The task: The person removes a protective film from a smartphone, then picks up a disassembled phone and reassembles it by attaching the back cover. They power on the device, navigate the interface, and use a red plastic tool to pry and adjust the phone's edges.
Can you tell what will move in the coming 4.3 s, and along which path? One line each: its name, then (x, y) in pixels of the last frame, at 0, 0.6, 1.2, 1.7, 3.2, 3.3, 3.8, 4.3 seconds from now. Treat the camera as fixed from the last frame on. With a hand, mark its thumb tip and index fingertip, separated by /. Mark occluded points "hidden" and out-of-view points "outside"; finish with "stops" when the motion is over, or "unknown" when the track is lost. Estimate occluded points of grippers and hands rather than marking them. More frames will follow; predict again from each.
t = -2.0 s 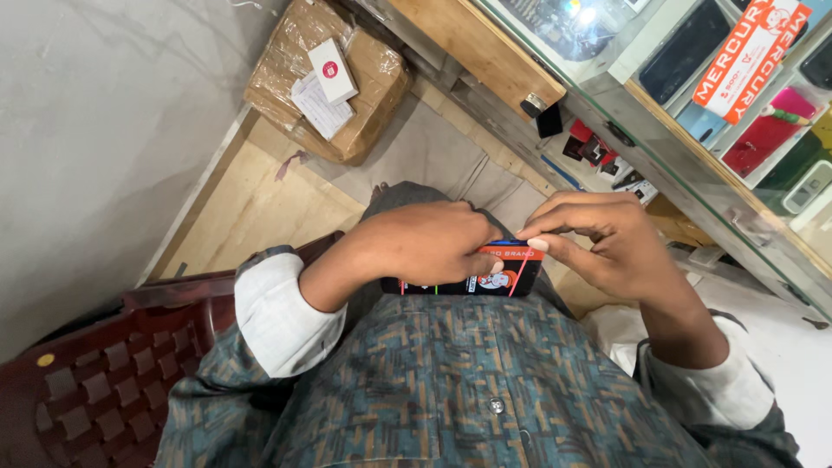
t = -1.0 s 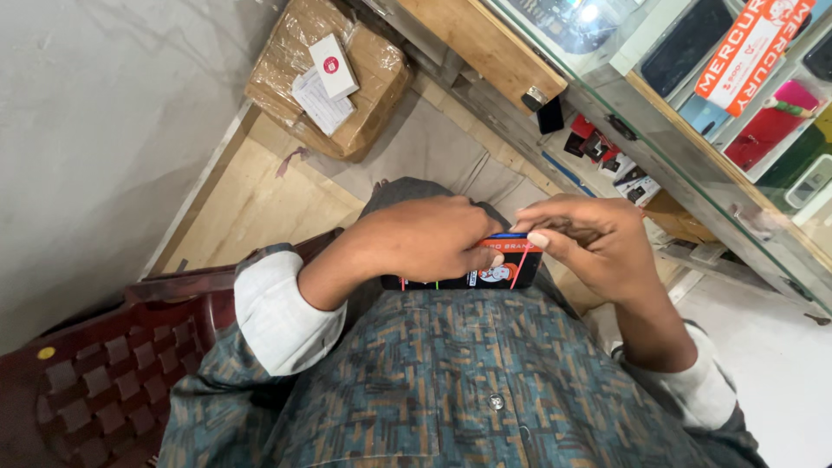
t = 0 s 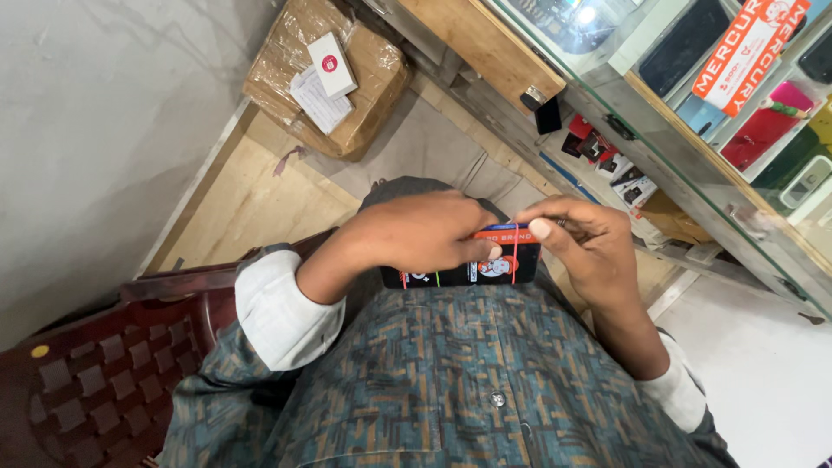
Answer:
phone with screen protector strapped on by rubber bands: (462, 257) (466, 181) (472, 178) (516, 148) (609, 192) (582, 184) (479, 169) (555, 155)
left hand: (498, 259)/(478, 251) (449, 136)/(479, 134) (447, 141)/(474, 127) (451, 131)/(499, 113) (595, 240)/(602, 160) (572, 248)/(573, 157) (485, 239)/(474, 155) (555, 213)/(547, 144)
right hand: (538, 225)/(525, 216) (533, 191)/(529, 164) (529, 201)/(528, 175) (514, 217)/(565, 129) (572, 248)/(636, 167) (556, 246)/(598, 158) (472, 224)/(516, 135) (531, 213)/(592, 139)

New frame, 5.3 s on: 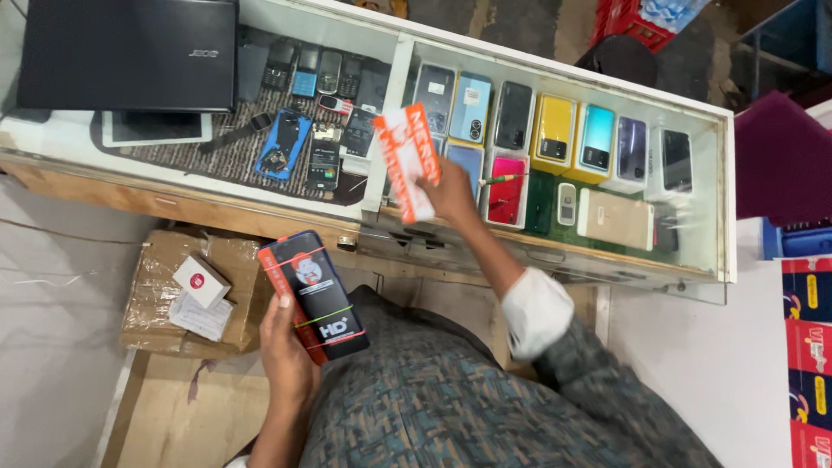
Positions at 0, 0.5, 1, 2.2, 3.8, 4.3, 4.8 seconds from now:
phone with screen protector strapped on by rubber bands: (315, 296) (327, 281) (311, 273) (265, 246) hidden (50, 112) (50, 114)
orange and white Mercury packet: (411, 162) (342, 257) (309, 263) (258, 241) hidden (61, 126) (58, 123)
left hand: (283, 295)/(297, 272) (319, 284)/(317, 271) (303, 286)/(288, 264) (258, 273)/(259, 255) unknown
right hand: (407, 173)/(411, 152) (354, 268)/(342, 260) (328, 304)/(322, 269) (265, 265)/(260, 229) (203, 163)/(202, 148) (190, 155)/(188, 141) (187, 151)/(184, 135)

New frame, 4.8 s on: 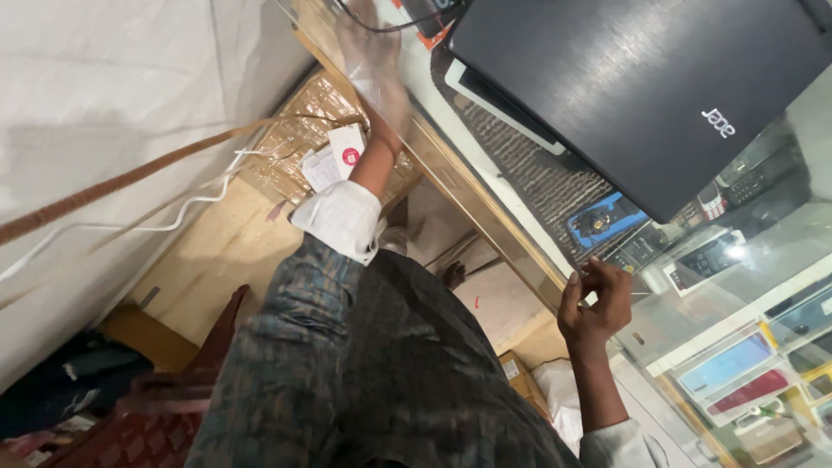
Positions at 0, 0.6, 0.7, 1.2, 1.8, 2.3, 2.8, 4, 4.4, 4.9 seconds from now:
blue phone back cover: (607, 220) (607, 220) (607, 220) (607, 220) (607, 220) (630, 211) (620, 213) (488, 357) (625, 379) (732, 349)
opened smartphone with exposed battery: (637, 251) (637, 251) (637, 251) (637, 251) (637, 251) (638, 249) (642, 272) (565, 430) outside outside
right hand: (578, 246)/(595, 232) (569, 251)/(598, 225) (578, 256)/(600, 234) (569, 270)/(589, 257) (618, 264)/(679, 263) (598, 250)/(668, 262) (604, 270)/(694, 276) (545, 453)/(602, 421) outside outside

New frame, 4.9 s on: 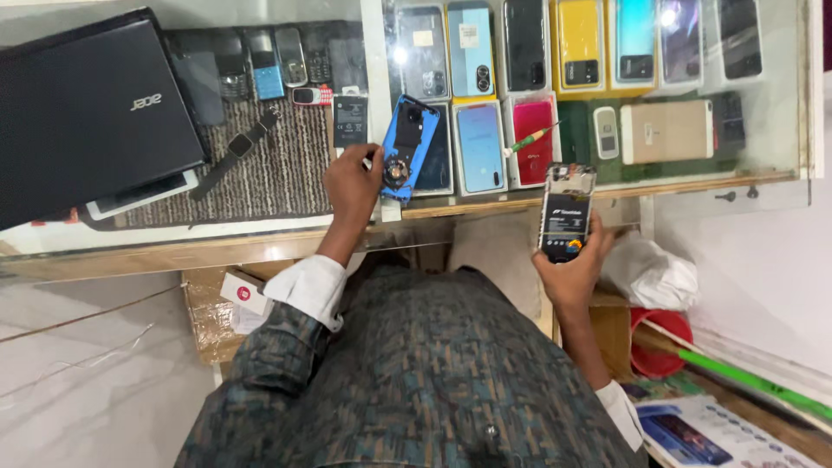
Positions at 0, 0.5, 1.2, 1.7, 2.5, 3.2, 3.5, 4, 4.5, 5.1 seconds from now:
opened smartphone with exposed battery: (567, 214) (604, 203) (649, 164) (668, 156) (582, 157) (550, 171) (550, 168) (544, 155) (553, 150) (596, 160)
small green screwdriver: (530, 139) (530, 139) (509, 116) (511, 124) (497, 119) stops
left hand: (385, 141)/(381, 140) (462, 150)/(457, 138) (528, 123)/(527, 102) (560, 139)/(562, 129) (428, 283)/(422, 287) (370, 291)/(368, 266) (430, 265)/(439, 250) (555, 158)/(557, 151) (571, 155)/(568, 153) (494, 160)/(545, 173)
right hand: (536, 242)/(597, 197) (566, 229)/(635, 190) (624, 204)/(680, 142) (641, 194)/(698, 130) (570, 195)/(602, 127) (539, 207)/(569, 146) (537, 207)/(570, 143) (547, 209)/(585, 131) (595, 172)/(588, 151) (646, 129)/(645, 81)

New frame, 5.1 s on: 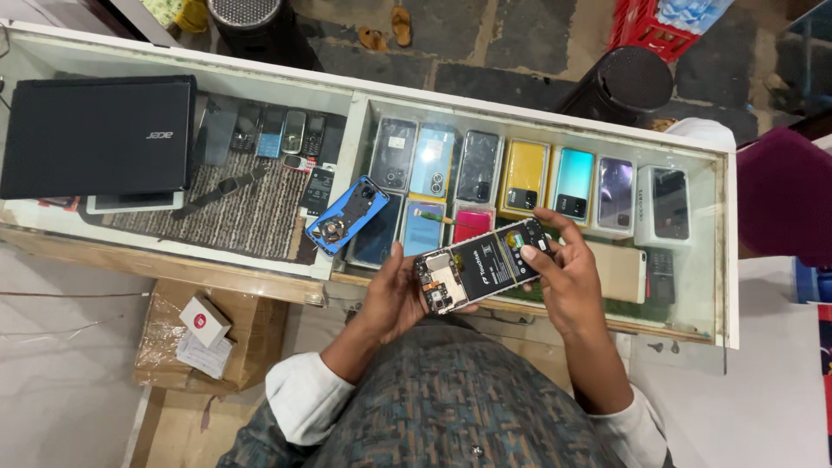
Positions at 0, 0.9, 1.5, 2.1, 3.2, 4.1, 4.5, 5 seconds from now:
opened smartphone with exposed battery: (484, 266) (420, 273) (415, 280) (425, 276) (416, 273) (426, 276) (404, 275) (413, 280)
left hand: (394, 243)/(441, 267) (432, 267)/(440, 266) (428, 280)/(430, 275) (429, 282)/(428, 273) (425, 271)/(437, 265) (435, 276)/(451, 269) (411, 274)/(426, 266) (421, 280)/(440, 270)
right hand: (526, 251)/(537, 213) (435, 261)/(435, 245) (423, 275)/(431, 267) (426, 268)/(427, 265) (453, 277)/(438, 264) (484, 233)/(474, 243) (454, 246)/(459, 244) (470, 229)/(469, 227)

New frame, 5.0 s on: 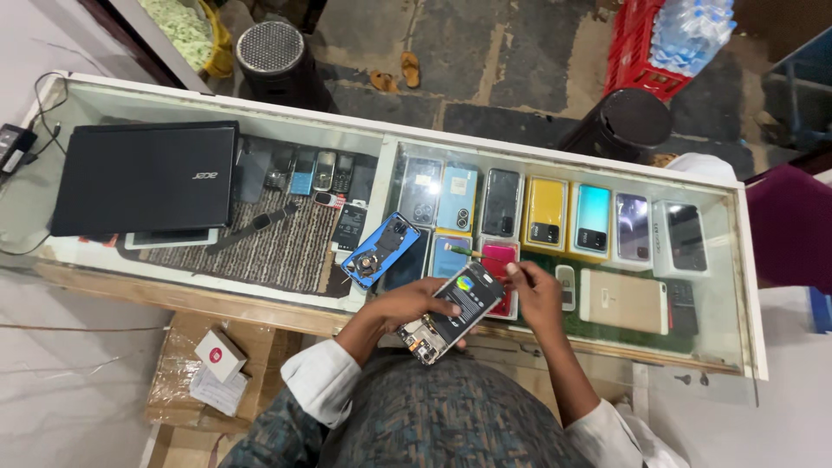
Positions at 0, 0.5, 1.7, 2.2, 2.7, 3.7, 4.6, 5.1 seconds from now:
opened smartphone with exposed battery: (450, 312) (492, 318) (483, 265) (472, 260) (471, 263) (467, 266) (468, 266) (473, 264)
left hand: (458, 312)/(474, 302) (485, 264)/(497, 294) (486, 266)/(519, 243) (448, 227)/(502, 233) (452, 235)/(488, 233) (479, 286)/(469, 230) (490, 280)/(462, 231) (481, 270)/(457, 229)
right hand: (502, 263)/(499, 261) (521, 306)/(511, 295) (537, 283)/(539, 272) (491, 290)/(511, 262) (480, 283)/(485, 270) (492, 283)/(487, 283) (503, 281)/(495, 276) (498, 292)/(494, 277)

